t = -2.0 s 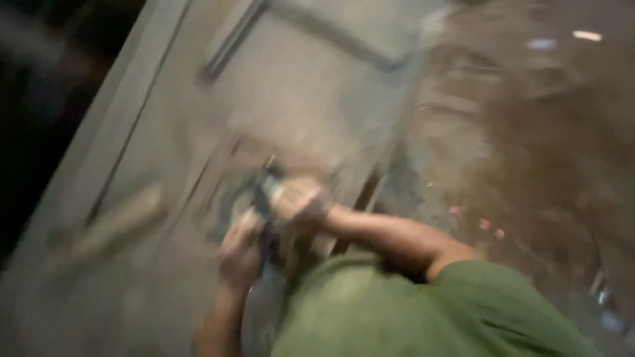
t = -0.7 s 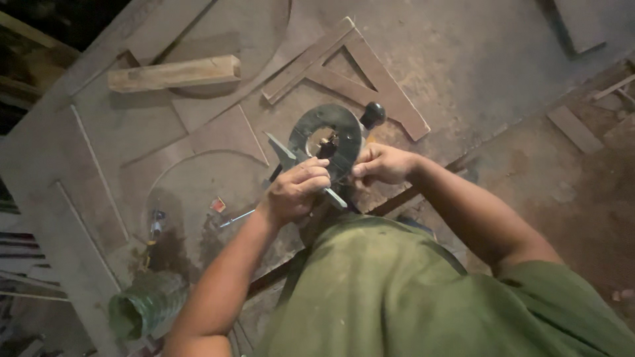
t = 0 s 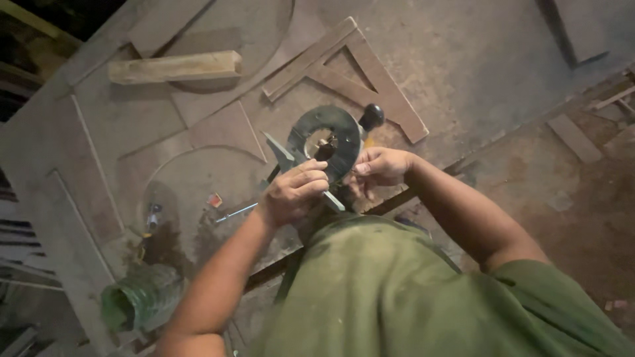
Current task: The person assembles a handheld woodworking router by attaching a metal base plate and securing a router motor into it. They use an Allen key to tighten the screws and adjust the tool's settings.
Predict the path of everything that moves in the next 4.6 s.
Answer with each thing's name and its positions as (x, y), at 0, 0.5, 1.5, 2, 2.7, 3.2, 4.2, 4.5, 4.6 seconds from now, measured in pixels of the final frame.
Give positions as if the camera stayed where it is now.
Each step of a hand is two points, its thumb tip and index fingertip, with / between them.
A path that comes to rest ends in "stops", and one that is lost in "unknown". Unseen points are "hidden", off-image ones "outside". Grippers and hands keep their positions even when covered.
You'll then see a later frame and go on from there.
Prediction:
yellow plunge router with round black base: (330, 148) (323, 134) (327, 145) (337, 147) (353, 153) stops
metal router edge guide with two rods: (293, 171) (284, 160) (289, 173) (310, 176) (340, 199) (347, 199) (348, 202) (356, 206) (353, 201)
left hand: (323, 193)/(325, 185) (308, 176)/(317, 172) (321, 184)/(325, 179) (367, 191)/(366, 163) (319, 176)/(324, 165) (324, 170)/(331, 162) (326, 166)/(333, 160) (334, 171)/(343, 172) (328, 169)/(336, 165)
right hand: (359, 169)/(349, 182) (344, 175)/(348, 170) (358, 166)/(349, 164) (395, 132)/(381, 130) (401, 153)/(402, 140) (397, 154)/(400, 143) (392, 155)/(396, 142) (382, 153)/(386, 139) (382, 152)/(387, 139)

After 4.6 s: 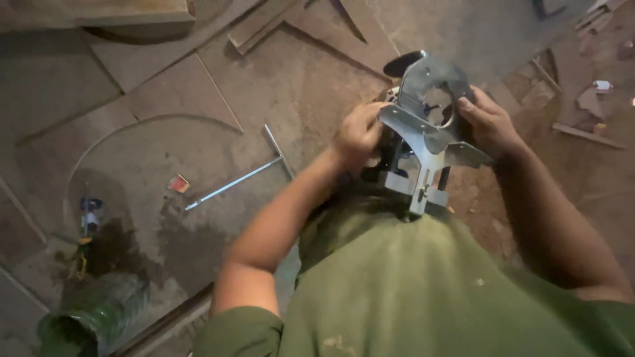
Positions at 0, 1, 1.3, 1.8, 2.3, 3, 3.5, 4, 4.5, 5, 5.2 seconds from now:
yellow plunge router with round black base: (417, 110) (407, 105) (406, 92) (407, 78) (406, 77) (413, 96) (387, 90) (355, 84) (354, 97) (367, 102) (375, 104)
metal router edge guide with two rods: (427, 161) (408, 154) (406, 145) (400, 125) (405, 131) (411, 140) (349, 135) (271, 163) (189, 176) (210, 178) (210, 178)
left hand: (386, 128)/(393, 123) (374, 109)/(383, 115) (363, 105)/(369, 87) (358, 89)/(363, 85) (354, 95)/(364, 89) (360, 106)/(368, 94) (289, 140)/(303, 126) (239, 170)/(238, 152) (182, 198)/(188, 191) (278, 128)/(262, 110) (350, 96)/(332, 77)
right hand: (460, 102)/(447, 89) (447, 94)/(433, 83) (448, 75)/(432, 69) (455, 66)/(440, 57) (450, 63)/(438, 51) (449, 81)/(440, 67) (420, 87)/(420, 74) (396, 57)/(380, 54) (397, 69)/(381, 76) (432, 69)/(398, 74) (454, 68)/(425, 77)

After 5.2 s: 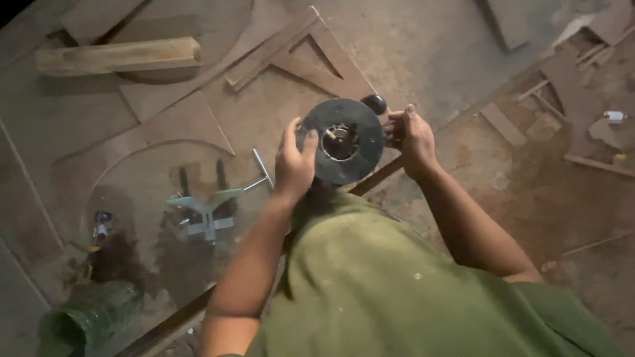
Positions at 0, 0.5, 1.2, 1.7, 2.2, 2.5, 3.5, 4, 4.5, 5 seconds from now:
yellow plunge router with round black base: (340, 142) (315, 130) (332, 112) (351, 127) (357, 127) (353, 125) (357, 125) (354, 129) (356, 128) (361, 125)
left hand: (312, 136)/(300, 121) (268, 101)/(278, 111) (279, 100)/(280, 106) (361, 126)/(371, 98) (365, 103)/(368, 96) (367, 97)/(368, 92) (337, 93)/(343, 84) (342, 105)/(347, 91) stops
right hand: (412, 109)/(391, 118) (392, 137)/(389, 132) (361, 148)/(365, 128) (369, 146)/(366, 132) (369, 148)/(367, 134) (369, 141)/(371, 130) (346, 153)/(404, 97) (355, 144)/(385, 103) (352, 145)/(385, 103) (355, 139)/(384, 100)

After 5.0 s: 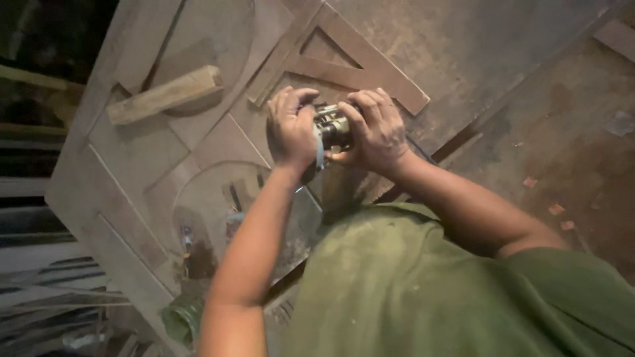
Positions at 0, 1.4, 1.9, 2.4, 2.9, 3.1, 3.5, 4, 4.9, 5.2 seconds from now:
yellow plunge router with round black base: (329, 129) (320, 131) (321, 128) (317, 128) (325, 135) (325, 113) (354, 143) (353, 153) (369, 151) (370, 150)
left hand: (309, 105)/(314, 92) (314, 104)/(324, 90) (315, 103)/(322, 88) (315, 107)/(323, 94) (289, 106)/(295, 80) (293, 103)/(291, 64) (350, 124)/(362, 104) (399, 148)/(414, 131) (335, 139)/(329, 122) (338, 141)/(328, 122)
right hand: (322, 148)/(341, 101) (343, 185)/(327, 154) (327, 157)/(322, 142) (333, 152)/(321, 145) (366, 206)/(366, 174) (378, 178)/(391, 159) (401, 161)/(391, 149) (405, 159)/(397, 147) (408, 157)/(395, 138) (409, 157)/(395, 140)

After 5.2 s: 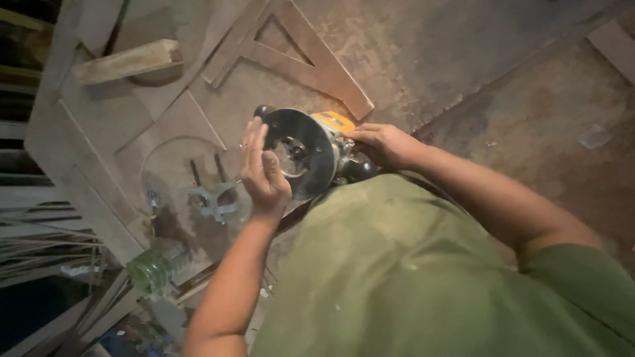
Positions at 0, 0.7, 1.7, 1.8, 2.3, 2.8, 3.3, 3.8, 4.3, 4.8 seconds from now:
yellow plunge router with round black base: (312, 151) (316, 142) (320, 132) (322, 129) (321, 130) (322, 128) (322, 130) (320, 127) (320, 130) (317, 132)
left hand: (268, 152)/(266, 126) (325, 164)/(319, 123) (324, 164)/(316, 122) (325, 163)/(318, 121) (325, 163)/(317, 122) (324, 164)/(317, 121) (324, 162)/(318, 121) (323, 163)/(316, 121) (322, 163)/(314, 122) (305, 163)/(309, 126)

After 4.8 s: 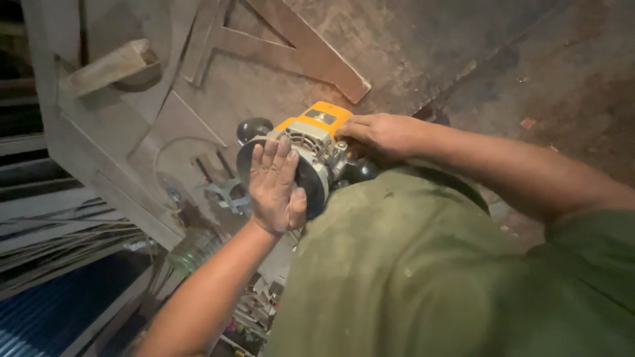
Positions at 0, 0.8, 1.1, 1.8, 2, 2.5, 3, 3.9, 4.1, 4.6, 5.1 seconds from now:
yellow plunge router with round black base: (306, 147) (302, 154) (297, 166) (291, 164) (291, 170) stops
left hand: (297, 190)/(294, 149) (246, 175)/(206, 140) (233, 149)/(244, 139) (233, 146)/(235, 138) (230, 151)/(232, 143) (229, 149)/(233, 141) stops
right hand: (363, 158)/(341, 138) (357, 156)/(340, 137) (353, 159)/(331, 141) (347, 156)/(331, 143) (344, 157)/(330, 140) (345, 152)/(334, 139) (344, 153)/(332, 137) (339, 156)/(332, 141) (338, 156)/(327, 142) stops

